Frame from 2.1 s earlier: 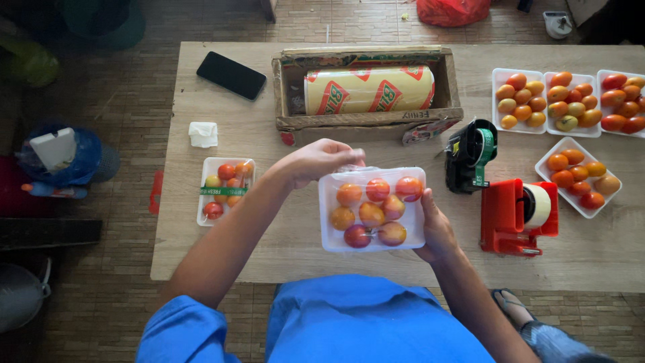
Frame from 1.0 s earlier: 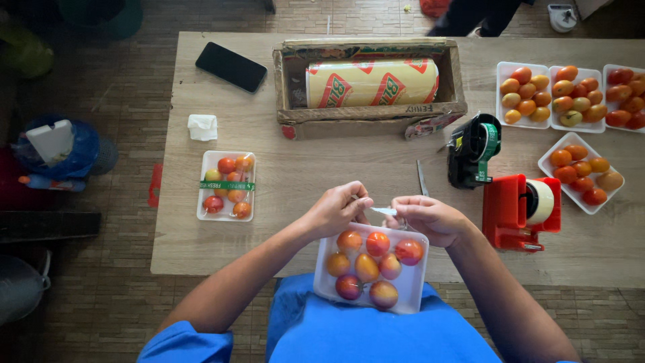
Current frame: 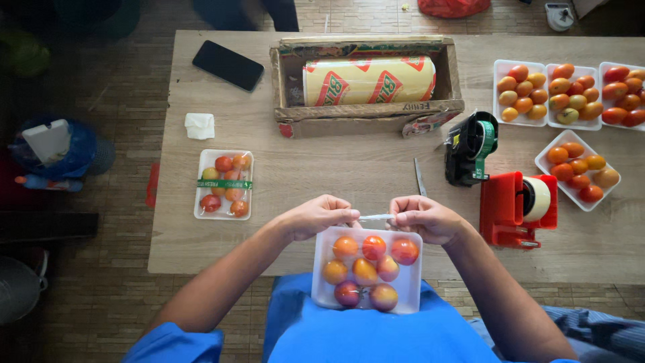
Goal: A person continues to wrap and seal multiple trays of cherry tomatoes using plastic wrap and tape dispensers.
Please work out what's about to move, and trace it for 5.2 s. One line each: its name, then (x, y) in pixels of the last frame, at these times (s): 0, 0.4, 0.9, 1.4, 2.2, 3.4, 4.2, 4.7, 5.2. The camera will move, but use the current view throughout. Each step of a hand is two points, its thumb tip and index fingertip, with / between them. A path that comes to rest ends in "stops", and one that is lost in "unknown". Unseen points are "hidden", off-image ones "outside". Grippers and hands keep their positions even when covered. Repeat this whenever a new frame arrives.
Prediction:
white foam tray of tomatoes in clear wrap: (367, 269) (369, 272) (369, 282) (367, 284) (366, 248) (385, 163) (368, 188) (363, 197) (360, 215)
left hand: (366, 222)/(352, 234) (356, 229)/(343, 239) (357, 247)/(354, 254) (351, 258)/(354, 262) (328, 196)/(334, 199) (366, 204)/(363, 206) (376, 154)/(367, 145) (370, 168)/(365, 165) (373, 191)/(373, 187)
right hand: (393, 222)/(393, 226) (388, 223)/(389, 228) (390, 248)/(392, 251) (399, 256)/(387, 255) (411, 204)/(382, 227) (440, 169)/(408, 157) (422, 178)/(391, 179) (410, 187)/(380, 191) (412, 207)/(385, 214)

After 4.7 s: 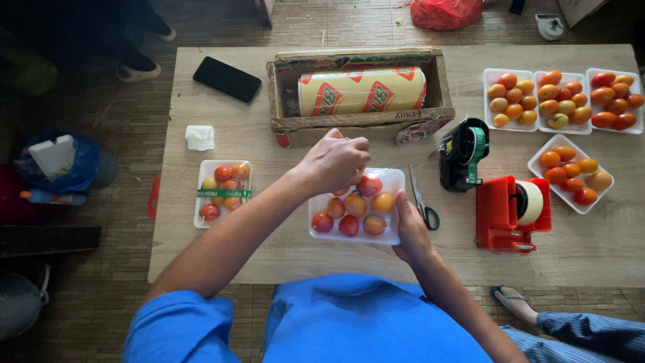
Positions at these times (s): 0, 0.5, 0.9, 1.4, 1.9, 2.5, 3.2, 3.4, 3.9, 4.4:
white foam tray of tomatoes in clear wrap: (357, 206) (354, 224) (356, 232) (358, 237) (362, 233) (366, 279) stops
left hand: (362, 178)/(358, 175) (365, 199)/(365, 195) (372, 193)/(371, 194) (330, 213)/(328, 209) (335, 196)/(333, 195) (348, 234)/(349, 233) (352, 234)/(351, 233) (351, 233)/(351, 234) (348, 239)/(343, 248) (353, 225)/(353, 236)
right hand: (401, 195)/(373, 199) (405, 215)/(379, 222) (411, 222)/(382, 230) (414, 225)/(386, 236) (418, 223)/(384, 232) (423, 232)/(381, 247) (361, 252)/(362, 245) (357, 247)/(361, 247) (357, 238)/(363, 243) (372, 248)/(362, 239)

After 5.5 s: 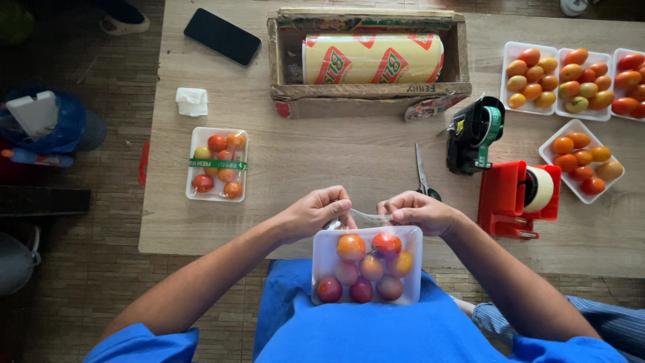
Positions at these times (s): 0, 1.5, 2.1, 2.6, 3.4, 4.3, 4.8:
white foam tray of tomatoes in clear wrap: (367, 265) (363, 271) (362, 271) (392, 196) (372, 174) stops
left hand: (352, 208)/(348, 217) (347, 246)/(350, 252) (340, 264)/(342, 269) (324, 185)/(324, 177) (378, 154)/(369, 154) (507, 252)/(510, 220) (518, 248)/(516, 233)
right hand: (393, 220)/(407, 228) (383, 255)/(374, 245) (418, 244)/(383, 263) (452, 220)/(418, 189) (395, 189)/(395, 178) (523, 214)/(517, 221) (530, 217)/(529, 220)

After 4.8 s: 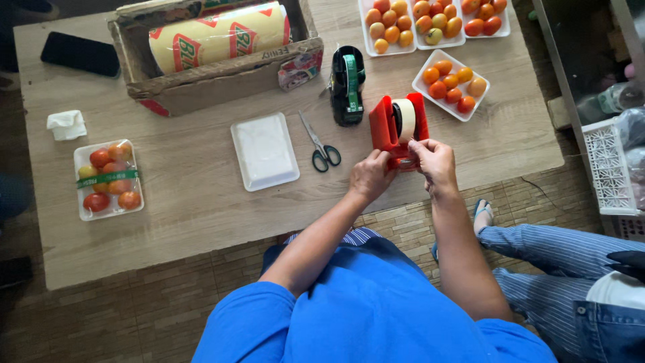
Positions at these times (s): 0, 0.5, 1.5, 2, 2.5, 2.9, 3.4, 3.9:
strip of clear adhesive tape: (408, 147) (409, 146) (411, 198) (396, 190) (262, 157) (249, 150) stops
left hand: (403, 175)/(396, 161) (400, 174)/(396, 160) (426, 165)/(423, 169) (399, 181)/(401, 165) (246, 123)/(243, 119) (238, 121)/(238, 118) stops
right hand: (410, 144)/(410, 148) (412, 157)/(409, 163) (406, 231)/(404, 233) (399, 221)/(395, 217) (286, 191)/(290, 172) (261, 180)/(273, 166) (267, 188)/(280, 178) (265, 188)/(281, 182)

